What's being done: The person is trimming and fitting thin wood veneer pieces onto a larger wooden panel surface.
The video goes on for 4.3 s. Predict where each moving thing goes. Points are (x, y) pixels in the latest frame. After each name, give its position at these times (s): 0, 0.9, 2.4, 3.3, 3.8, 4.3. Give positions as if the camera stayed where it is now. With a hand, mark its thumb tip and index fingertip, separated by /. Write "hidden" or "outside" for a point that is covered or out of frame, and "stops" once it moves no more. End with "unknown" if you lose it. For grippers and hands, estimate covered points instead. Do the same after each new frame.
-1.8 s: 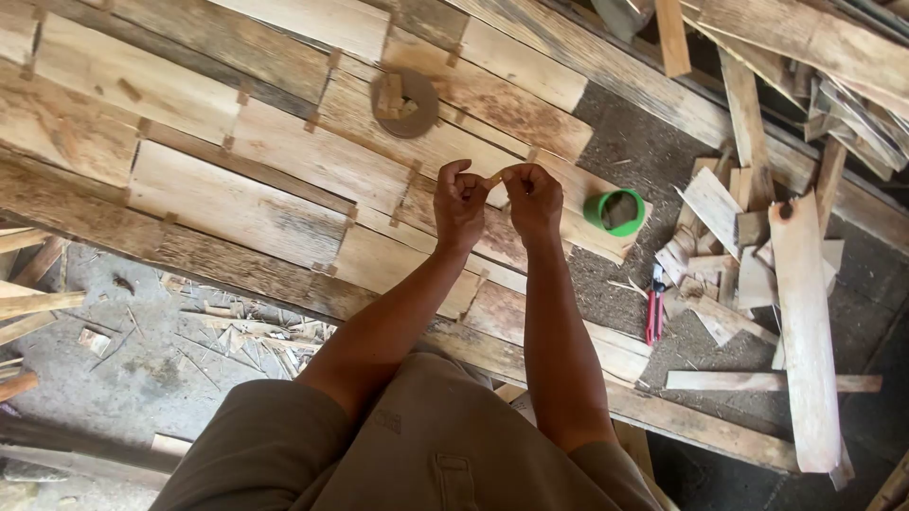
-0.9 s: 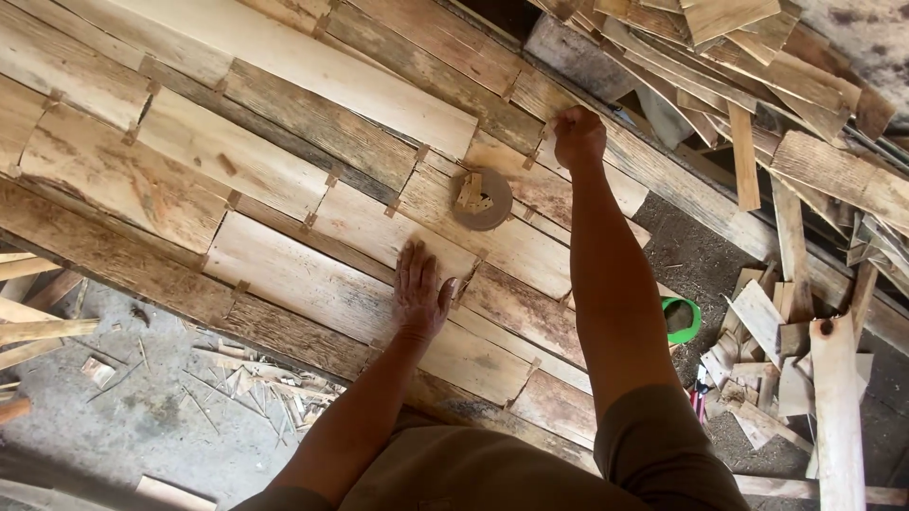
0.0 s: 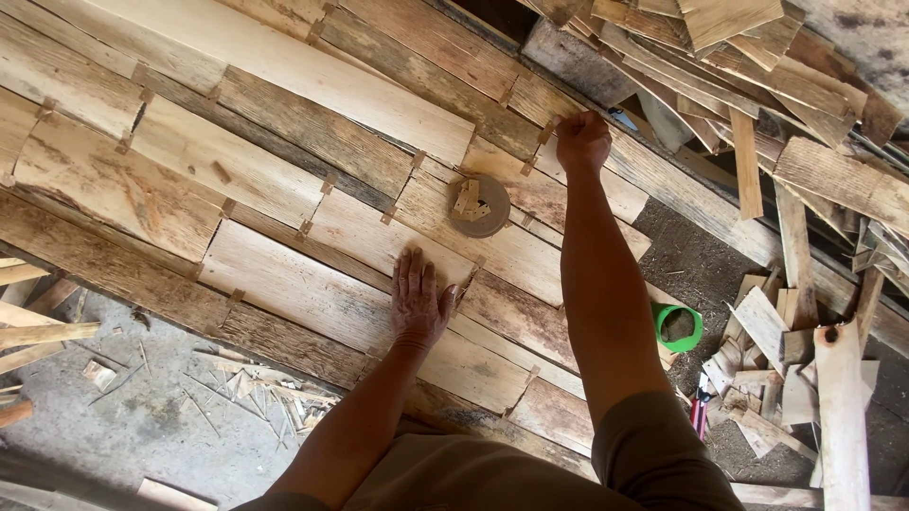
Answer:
small piece of brown tape: (548, 132) (545, 133) (544, 132) (545, 127) (542, 130) (536, 117)
right hand: (557, 116)/(570, 125) (544, 129)/(566, 126) (539, 127)/(546, 120) (548, 112)/(565, 117) (540, 133)/(562, 119) (535, 261)/(550, 244)

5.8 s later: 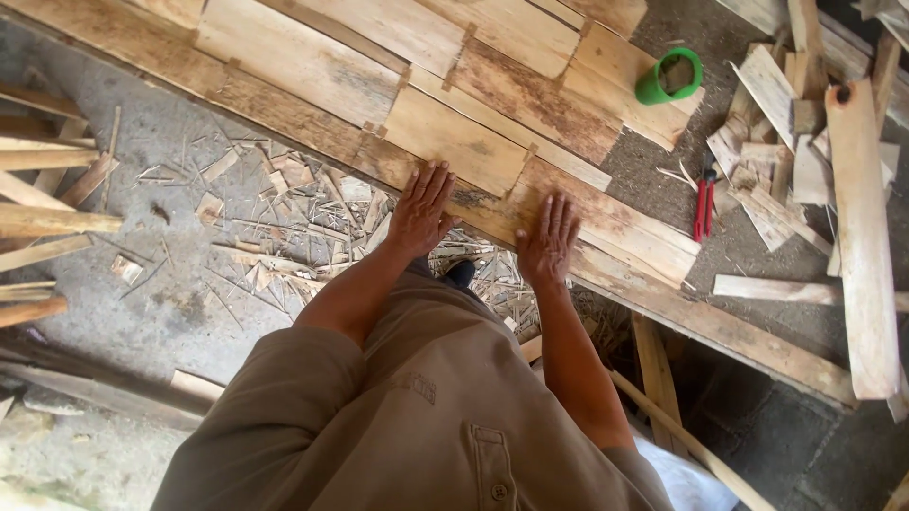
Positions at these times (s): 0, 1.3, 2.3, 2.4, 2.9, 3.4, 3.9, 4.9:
left hand: (460, 219)/(452, 172) (528, 142)/(522, 98) (531, 133)/(528, 95) (529, 134)/(527, 94) (530, 140)/(533, 94) (529, 142)/(531, 97) (483, 194)/(459, 147) (418, 205)/(386, 165)
right hand: (518, 225)/(551, 193) (615, 147)/(644, 126) (590, 137)/(621, 105) (588, 134)/(616, 104) (572, 140)/(611, 110) (592, 197)/(630, 176) (586, 269)/(624, 253) (578, 279)/(626, 267)

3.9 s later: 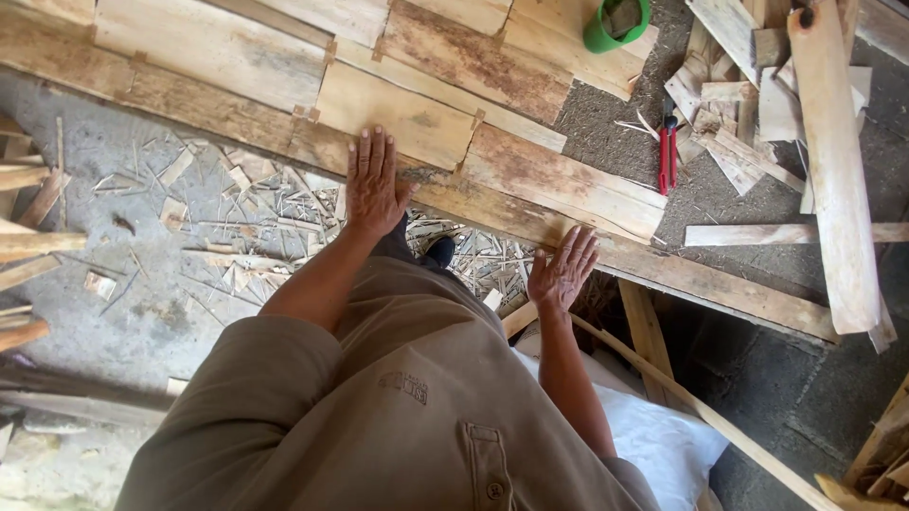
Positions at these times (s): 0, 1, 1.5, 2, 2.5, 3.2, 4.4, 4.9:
long wide veneer sheet: (835, 163) (835, 163) (835, 163) (835, 163) (835, 163) (809, 153) (474, 137) (381, 89)
left hand: (419, 181)/(388, 135) (355, 200)/(315, 162) (331, 276)/(319, 276) (318, 240)/(322, 266) (466, 229)/(453, 235) (529, 247)/(506, 247) (481, 166)/(470, 170) (405, 149)/(399, 139)
right hand: (540, 247)/(577, 226) (534, 257)/(582, 240) (505, 323)/(531, 310) (545, 305)/(541, 297) (744, 246)/(796, 225) (783, 252)/(863, 203) (592, 214)/(631, 158) (498, 159)/(490, 147)

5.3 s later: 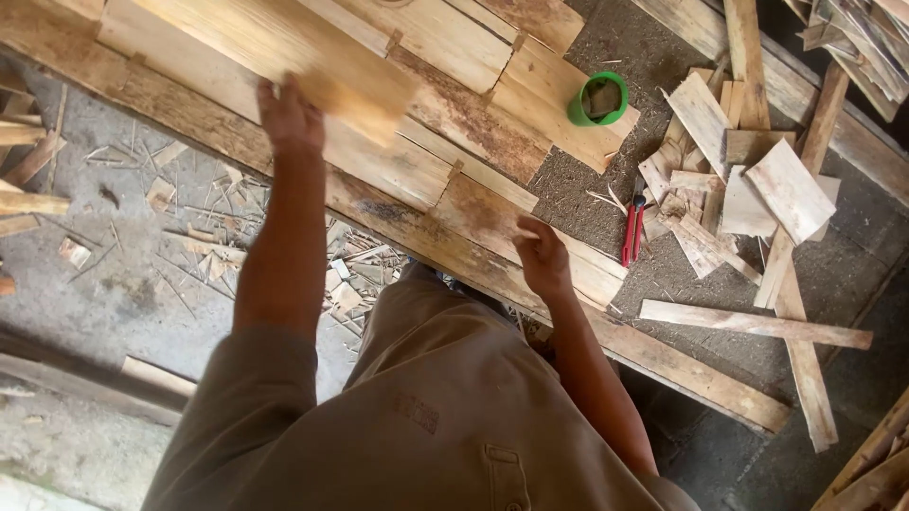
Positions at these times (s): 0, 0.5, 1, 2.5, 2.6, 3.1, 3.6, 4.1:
long wide veneer sheet: (270, 50) outside (315, 51) (486, 127) stops
narrow pale veneer strip: (753, 325) (753, 325) (753, 325) (649, 286) (652, 285) (648, 278) (650, 266) (612, 238)
narrow brown mottled veneer strip: (810, 159) (810, 159) (810, 159) (866, 286) (896, 295) (889, 301) (689, 239) (656, 192)
left hand: (285, 74)/(265, 71) (245, 19)/(235, 1) (313, 95)/(282, 98) (637, 244)/(617, 240) (639, 243)/(624, 239) (637, 230)/(636, 225) (672, 225)/(671, 222) (671, 276)/(655, 273)
right hand: (518, 238)/(521, 219) (576, 311)/(582, 299) (727, 354)/(738, 306) (827, 332)/(851, 310) (845, 360)/(842, 337) (793, 363)/(812, 359) (703, 330)/(731, 316) (697, 298)/(714, 282)

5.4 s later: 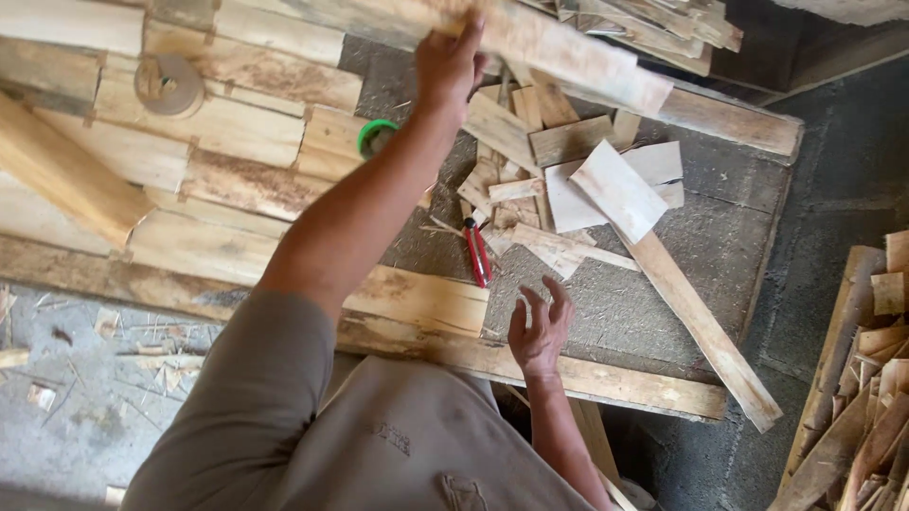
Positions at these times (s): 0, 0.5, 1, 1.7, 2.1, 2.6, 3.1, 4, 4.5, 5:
short rectangular veneer piece: (619, 190) (619, 190) (619, 190) (706, 207) (656, 219) (611, 255) (556, 261) (557, 259) (571, 263) (624, 256)
white split veneer sheet: (589, 196) (589, 196) (589, 196) (610, 179) (610, 179) (628, 180) stops
thin veneer sliver: hidden hidden hidden hidden hidden (585, 156) (516, 137) (478, 192) (535, 180) (524, 173)
right hand: (521, 301)/(525, 288) (562, 328)/(567, 316) (605, 240)/(656, 207) (646, 232)/(649, 234) (601, 234)/(612, 240) (555, 285)/(615, 267) (532, 285)/(530, 279) (532, 284)/(531, 270) (535, 281)/(534, 275) (584, 264)/(589, 259)

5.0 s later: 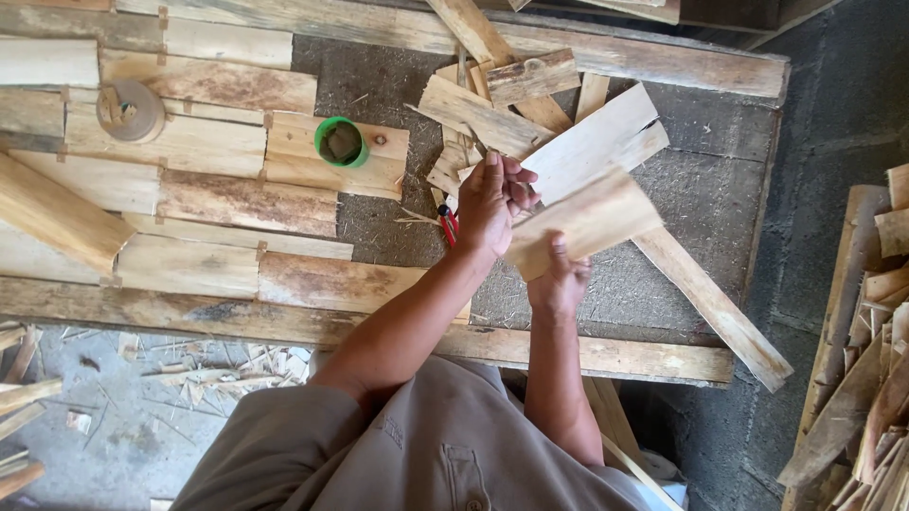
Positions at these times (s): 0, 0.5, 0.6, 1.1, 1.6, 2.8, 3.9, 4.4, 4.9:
short rectangular veneer piece: (585, 223) (603, 178) (592, 173) (589, 163) (360, 236) (57, 202) (49, 239) stops
white split veneer sheet: (589, 149) (589, 149) (591, 129) (591, 104) (283, 194) (34, 232) (48, 271) stops
thin veneer sliver: (480, 149) (396, 215) (367, 229) (257, 404) hidden hidden hidden hidden hidden
very long narrow veneer strip: (646, 241) (646, 241) (646, 241) (646, 241) (646, 241) (646, 241) (634, 227) (618, 269) (646, 270)
left hand: (486, 158)/(510, 172) (397, 251)/(417, 256) (378, 291)/(393, 286) (282, 438)/(278, 422) (288, 386)/(284, 383) (60, 234)/(29, 270) (339, 279)/(315, 258) (393, 287)/(380, 261) (404, 303)/(399, 275)
right hand: (559, 236)/(569, 231) (608, 183)/(608, 176) (596, 177)/(600, 174) (588, 175)/(590, 160) (403, 235)/(396, 191) (488, 254)/(496, 237) (674, 235)/(686, 237) (673, 301)/(671, 303) (678, 355)/(700, 332)

